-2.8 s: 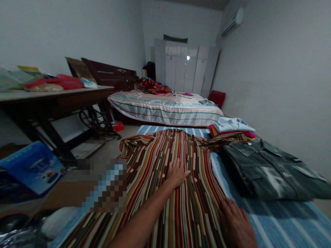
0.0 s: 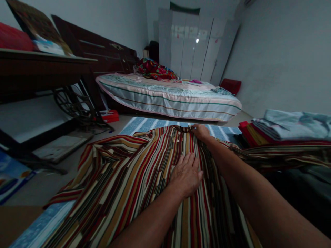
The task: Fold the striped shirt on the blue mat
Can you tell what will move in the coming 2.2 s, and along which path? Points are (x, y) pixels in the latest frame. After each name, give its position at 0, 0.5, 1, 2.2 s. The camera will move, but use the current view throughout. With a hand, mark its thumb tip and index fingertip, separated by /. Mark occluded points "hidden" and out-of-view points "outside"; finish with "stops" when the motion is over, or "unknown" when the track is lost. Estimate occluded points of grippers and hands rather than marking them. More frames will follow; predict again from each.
right hand: (192, 130)/(193, 129) (214, 140)/(215, 139) unknown

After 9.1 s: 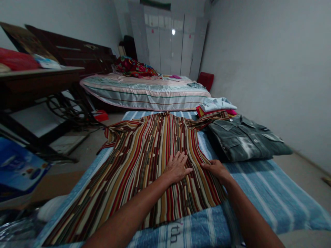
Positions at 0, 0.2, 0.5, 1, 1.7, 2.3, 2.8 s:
left hand: (193, 169)/(187, 156) (193, 169)/(188, 156) (193, 169)/(188, 157) (193, 181)/(190, 167) stops

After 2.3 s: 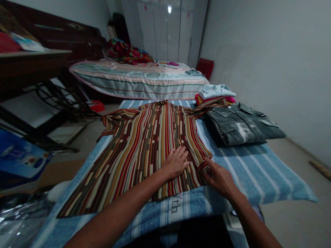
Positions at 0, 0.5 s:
right hand: (207, 174)/(204, 160) (219, 173)/(217, 167)

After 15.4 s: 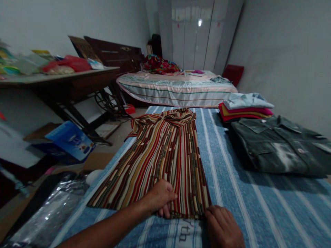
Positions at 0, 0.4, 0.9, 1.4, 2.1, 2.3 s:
striped shirt: (163, 157) (163, 158) (161, 153) (161, 153) (163, 138) (163, 138)
left hand: (180, 195)/(173, 198) (173, 195)/(169, 200) (196, 152)/(196, 147) (200, 152)/(197, 140) (201, 156)/(199, 145) (200, 156)/(198, 144)

